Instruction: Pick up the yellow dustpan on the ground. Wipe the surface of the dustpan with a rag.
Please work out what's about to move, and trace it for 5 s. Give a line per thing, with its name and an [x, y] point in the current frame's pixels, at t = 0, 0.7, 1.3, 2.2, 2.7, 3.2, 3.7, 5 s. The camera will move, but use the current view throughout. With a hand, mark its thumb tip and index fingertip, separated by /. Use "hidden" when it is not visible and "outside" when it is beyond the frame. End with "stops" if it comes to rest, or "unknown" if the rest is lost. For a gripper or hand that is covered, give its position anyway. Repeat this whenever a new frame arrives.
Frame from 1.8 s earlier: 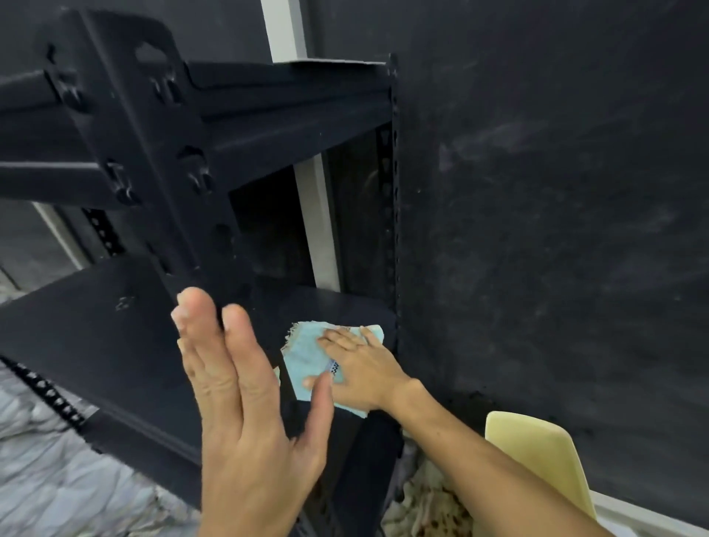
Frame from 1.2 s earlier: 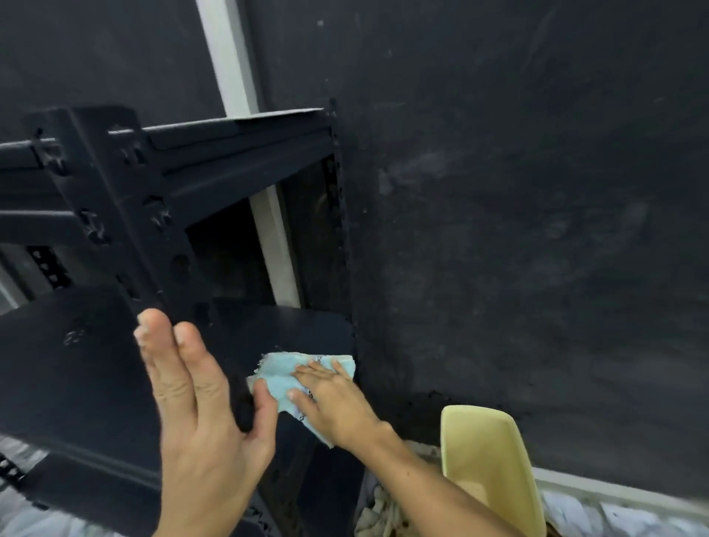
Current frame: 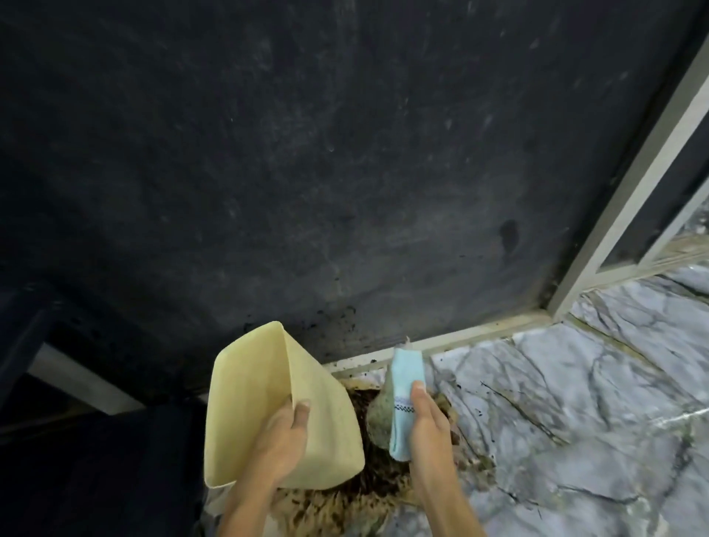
light blue rag: [404, 403] [299, 403] [320, 393] [316, 379] [364, 420] [367, 382] [303, 398] [412, 374]
yellow plastic bin (dustpan): [282, 410] [294, 423] [296, 424] [299, 426] [293, 429] [305, 401] [329, 415] [339, 424]
left hand: [302, 397]/[299, 395] [285, 399]/[299, 398] unknown
right hand: [413, 385]/[392, 401] [304, 434]/[306, 400] [319, 406]/[325, 375] [317, 374]/[319, 351] [375, 414]/[371, 399] [390, 382]/[387, 361] [298, 398]/[299, 367] [429, 357]/[423, 369]

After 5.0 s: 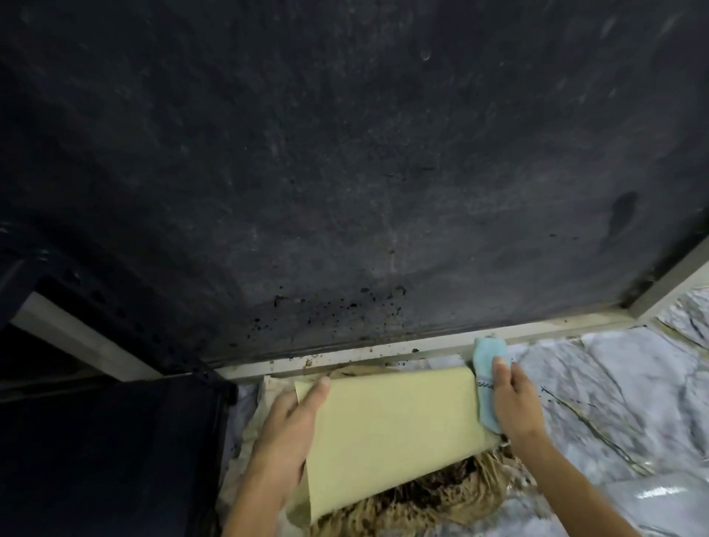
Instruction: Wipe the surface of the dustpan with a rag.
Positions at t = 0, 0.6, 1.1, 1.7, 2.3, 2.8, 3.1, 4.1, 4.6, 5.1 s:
light blue rag: [489, 382] [353, 415] [349, 387] [431, 389] [362, 390] [420, 368] [438, 379] [391, 370] [409, 386] [472, 389]
yellow plastic bin (dustpan): [390, 434] [393, 431] [386, 436] [376, 440] [383, 442] [387, 436] [385, 440] [374, 423] [383, 425] [383, 422]
left hand: [325, 373]/[321, 388] [349, 435]/[351, 421] [356, 457]/[351, 434] [344, 455]/[344, 444] [346, 448]/[349, 432] [347, 427]/[354, 423] [339, 363]/[343, 362] [348, 390]/[354, 380] [362, 419]/[367, 393] [359, 430]/[361, 402]
right hand: [498, 358]/[487, 371] [344, 404]/[340, 373] [331, 387]/[336, 351] [430, 389]/[437, 364] [345, 394]/[339, 360] [424, 361]/[423, 363] [441, 373]/[439, 362] [386, 346]/[385, 334] [402, 383]/[404, 348] [476, 367]/[469, 366]

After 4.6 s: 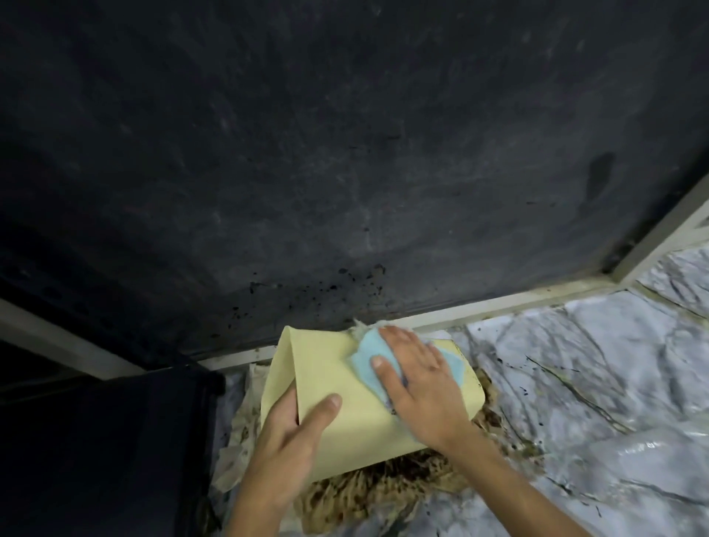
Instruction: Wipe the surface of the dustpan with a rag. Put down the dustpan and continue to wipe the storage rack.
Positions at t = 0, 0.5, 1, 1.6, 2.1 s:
light blue rag: [388, 363] [454, 362] [453, 319] [475, 302] [452, 316]
yellow plastic bin (dustpan): [360, 404] [359, 401] [311, 385] [352, 362] [320, 403]
left hand: [339, 400]/[343, 373] [335, 410]/[337, 383] [329, 380]/[333, 347] [351, 420]/[390, 389] [314, 453]/[329, 394]
right hand: [380, 361]/[382, 326] [456, 341]/[451, 341] [462, 313]/[460, 288] [490, 283]/[486, 255] [464, 298]/[453, 263]

